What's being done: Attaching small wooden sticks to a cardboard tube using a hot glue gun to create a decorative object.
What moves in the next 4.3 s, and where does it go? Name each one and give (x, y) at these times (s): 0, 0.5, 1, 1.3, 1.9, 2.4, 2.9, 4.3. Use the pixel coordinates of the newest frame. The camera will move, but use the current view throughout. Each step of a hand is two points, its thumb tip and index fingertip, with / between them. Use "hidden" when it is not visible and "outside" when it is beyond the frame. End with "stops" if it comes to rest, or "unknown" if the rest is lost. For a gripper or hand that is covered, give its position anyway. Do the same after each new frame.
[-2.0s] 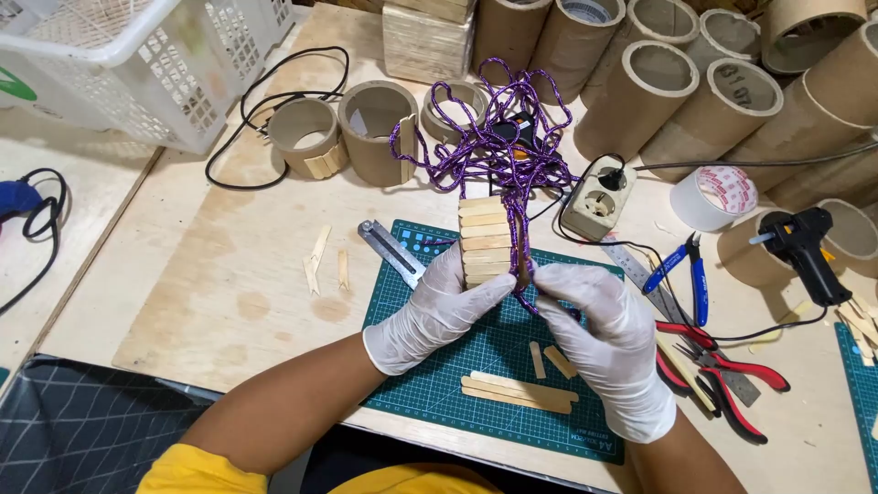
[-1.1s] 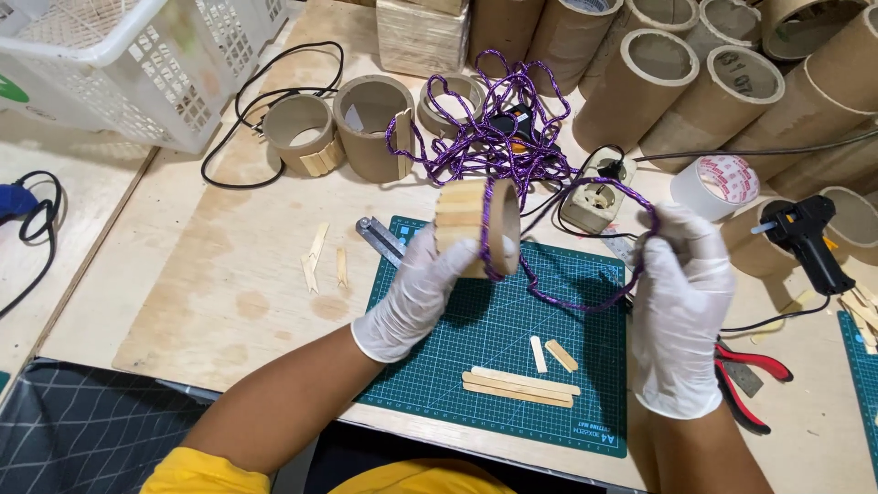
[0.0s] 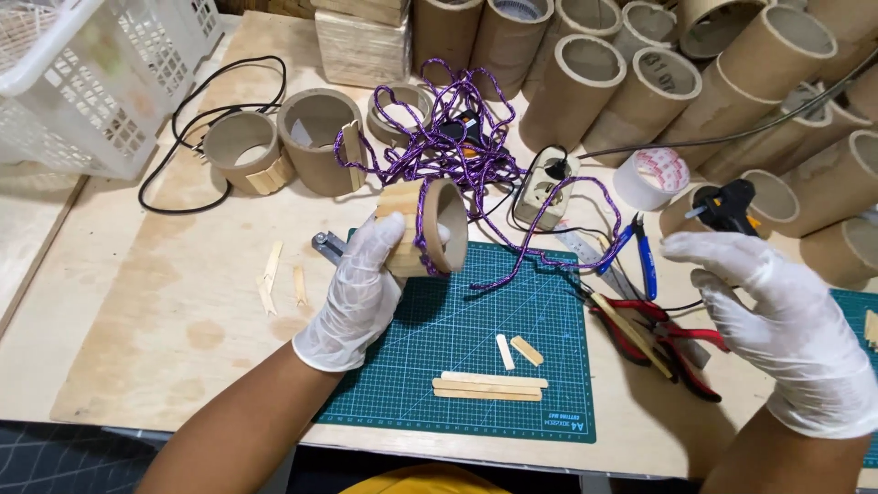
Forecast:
cardboard tube covered with wooden sticks: (421, 228) (428, 228) (434, 226) (447, 240) (444, 241) (436, 248) (439, 247) (501, 340)
purple braided cord: (450, 145) (454, 142) (446, 134) (442, 135) (434, 136) (433, 138) (435, 134) (448, 146)
left hand: (395, 219)/(424, 192) (431, 243)/(437, 203) (438, 239)/(449, 209) (449, 257)/(454, 213) (457, 262)/(460, 221) (453, 253)/(457, 228) (426, 249)/(440, 231) (470, 285)/(533, 302)
right hand: (704, 278)/(673, 250) (592, 279)/(558, 260) (521, 287)/(512, 272) (514, 289)/(508, 283) (507, 298)/(483, 267) (489, 290)/(469, 272) (509, 297)/(494, 289) (603, 357)/(565, 332)

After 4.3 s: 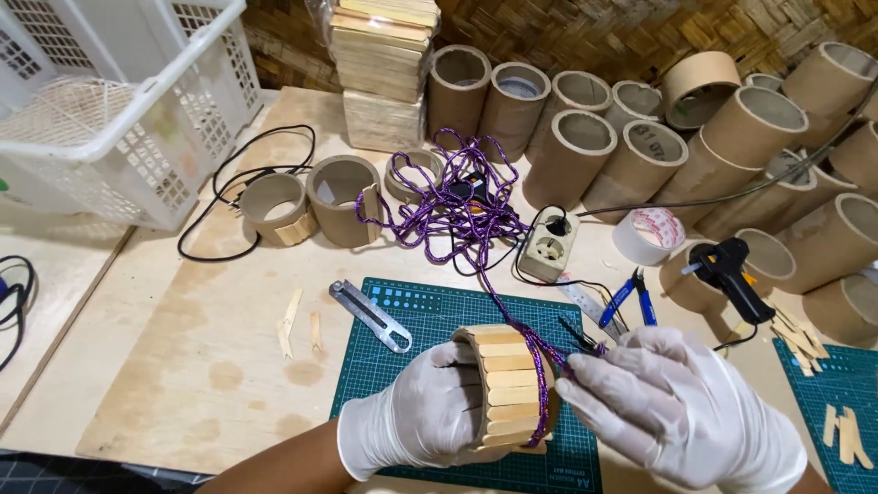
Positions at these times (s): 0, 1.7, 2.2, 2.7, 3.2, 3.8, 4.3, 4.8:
cardboard tube covered with wooden sticks: (505, 387) (435, 316) (438, 302) (439, 298) (443, 290) (434, 288) (432, 288) (446, 291)
purple braided cord: (456, 206) (431, 203) (435, 201) (434, 200) (438, 195) (428, 190) (448, 200) (467, 199)
left hand: (476, 332)/(536, 350) (478, 384)/(459, 307) (476, 346)/(474, 306) (477, 341)/(485, 314) (446, 314)/(469, 287) (478, 330)/(475, 291) (465, 326)/(468, 303) (482, 332)/(483, 310)
right hand: (599, 405)/(562, 380) (513, 392)/(495, 340) (492, 367)/(491, 346) (485, 371)/(497, 343) (498, 338)/(483, 312) (479, 341)/(480, 320) (515, 373)/(502, 345) (645, 391)/(641, 361)

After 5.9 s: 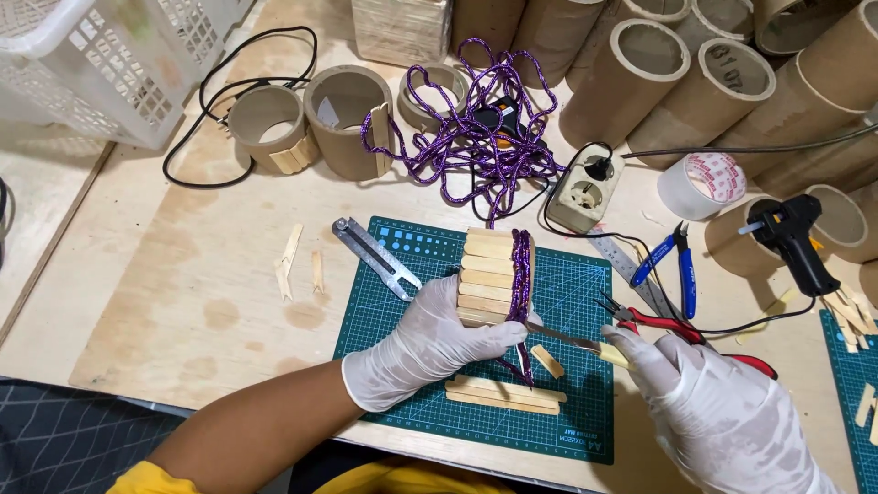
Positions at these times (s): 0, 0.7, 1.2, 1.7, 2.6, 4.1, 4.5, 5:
cardboard tube covered with wooden sticks: (495, 277) (489, 274) (489, 275) (492, 277) (494, 285) (499, 297) stops
cream-handled utility knife: (610, 354) (602, 355) (608, 345) (593, 346) (586, 354) (586, 365) (591, 364) (584, 364)
left hand: (523, 335)/(525, 310) (522, 326)/(515, 305) (527, 326)/(516, 314) (527, 330)/(521, 311) (522, 339)/(519, 321) (523, 358)/(526, 327) (522, 358)/(525, 332) (522, 352)/(527, 325)
right hand: (657, 369)/(619, 324) (634, 399)/(618, 323) (624, 386)/(612, 333) (617, 379)/(596, 321) (635, 372)/(602, 329) (640, 381)/(603, 340) (640, 392)/(606, 342) (637, 400)/(601, 348)

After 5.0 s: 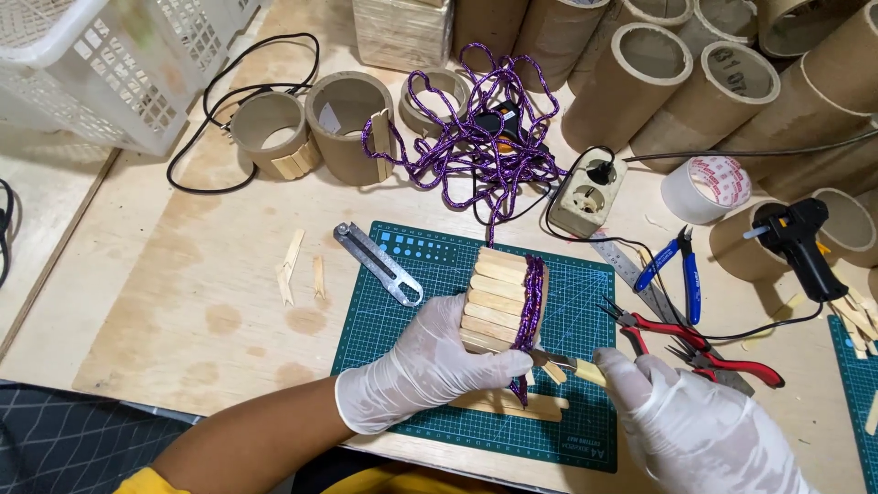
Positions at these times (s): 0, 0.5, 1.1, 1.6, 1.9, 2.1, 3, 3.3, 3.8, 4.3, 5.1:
cardboard tube covered with wooden sticks: (503, 302) (498, 293) (503, 298) (504, 296) (486, 276) (470, 261) (320, 173) (340, 173) (380, 183) (403, 210) (486, 268)
purple braided cord: (480, 140) (481, 139) (480, 136) (483, 137) (485, 143) (488, 149) (490, 146) (484, 144) (495, 124) stops
short piece of purple cord: hidden hidden hidden hidden hidden hidden (398, 230) (412, 250) (451, 233) (478, 238) (557, 296)
cream-handled utility knife: (591, 372) (615, 378) (594, 367) (610, 366) (646, 336) (585, 338) (737, 323) (676, 286) (690, 269) stops
left hand: (528, 361)/(533, 333) (530, 356)/(527, 340) (525, 358)/(526, 340) (530, 358)/(527, 341) (524, 335)/(533, 307) (504, 299)/(514, 280) (344, 177)/(317, 138) (350, 181)/(332, 142) (393, 208)/(379, 166) (427, 241)/(425, 204) (497, 304)/(501, 268)
right hand: (645, 409)/(608, 356) (647, 452)/(625, 368) (666, 412)/(613, 350) (662, 406)/(624, 339) (612, 344)/(601, 322) (527, 362)/(535, 326) (656, 297)/(670, 275) (671, 311)/(672, 278) (484, 250)/(472, 249) (514, 261)/(504, 241) (788, 265)/(832, 235)

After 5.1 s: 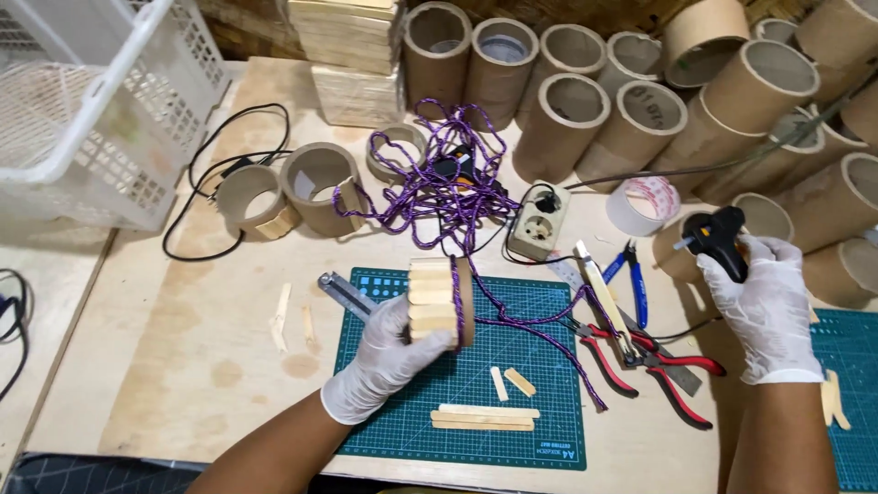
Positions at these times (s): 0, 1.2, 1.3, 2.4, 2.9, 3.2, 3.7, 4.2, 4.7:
cardboard tube covered with wooden sticks: (440, 303) (450, 284) (454, 287) (474, 296) (469, 299) (476, 303) (470, 306) (476, 304) (454, 309)
short piece of purple cord: (501, 321) (495, 315) (498, 316) (499, 325) (492, 330) (495, 330) (484, 339) (498, 327) (507, 317)
black hot glue gun: (719, 240) (587, 337) (586, 342) (572, 321) (550, 340) (569, 343) (547, 351) (558, 347) (565, 314)
left hand: (452, 333)/(454, 301) (450, 298)/(450, 248) (455, 299)/(457, 251) (462, 300)/(475, 263) (479, 325)/(482, 280) (484, 332)/(486, 285) (462, 310)/(476, 278) (472, 311)/(492, 281) (456, 354)/(454, 343)
right hand: (706, 265)/(739, 235) (585, 335)/(573, 286) (580, 337)/(567, 286) (540, 342)/(532, 301) (553, 371)/(538, 320) (567, 343)/(552, 332) (533, 365)/(519, 335) (566, 342)/(536, 324) (567, 330)/(555, 292)

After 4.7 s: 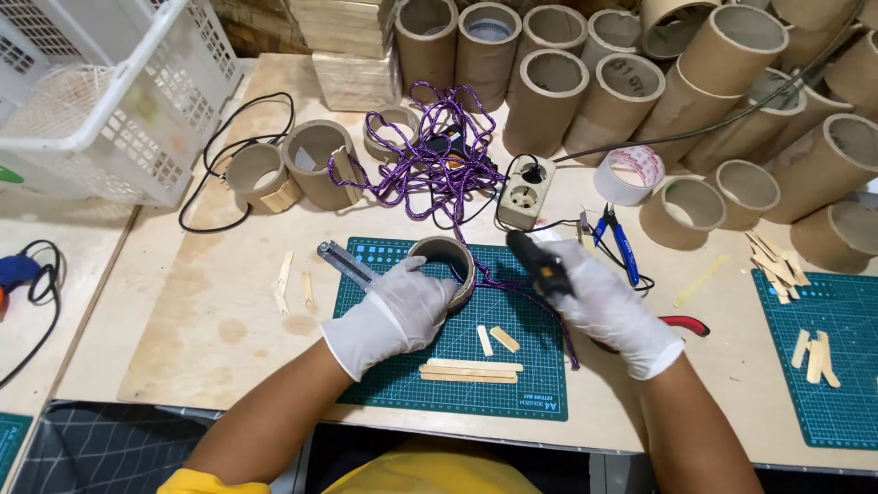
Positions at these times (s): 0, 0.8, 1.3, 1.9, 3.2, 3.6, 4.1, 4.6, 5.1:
black hot glue gun: (539, 268) (501, 279) (525, 280) stops
short plain cardboard tube: (682, 211) (682, 211) (682, 211) (682, 211) (726, 241) (746, 246) (753, 254) (756, 257) (738, 256)
short wooden stick: (307, 288) hidden hidden hidden (756, 252) (770, 250) (767, 260) (775, 263) (765, 264)
left hand: (441, 312)/(440, 303) (291, 297)/(273, 268) (265, 298)/(268, 274) (648, 244)/(684, 200) (743, 267)/(738, 253) (751, 248)/(749, 254) (750, 260)/(746, 257) stops
right hand: (543, 284)/(531, 249) (523, 306)/(513, 255) (703, 251)/(698, 223) (661, 260)/(671, 235) (764, 262)/(779, 246) (784, 264)/(810, 245) (766, 280)/(788, 264) (773, 286)/(798, 266) (775, 277)/(794, 262)

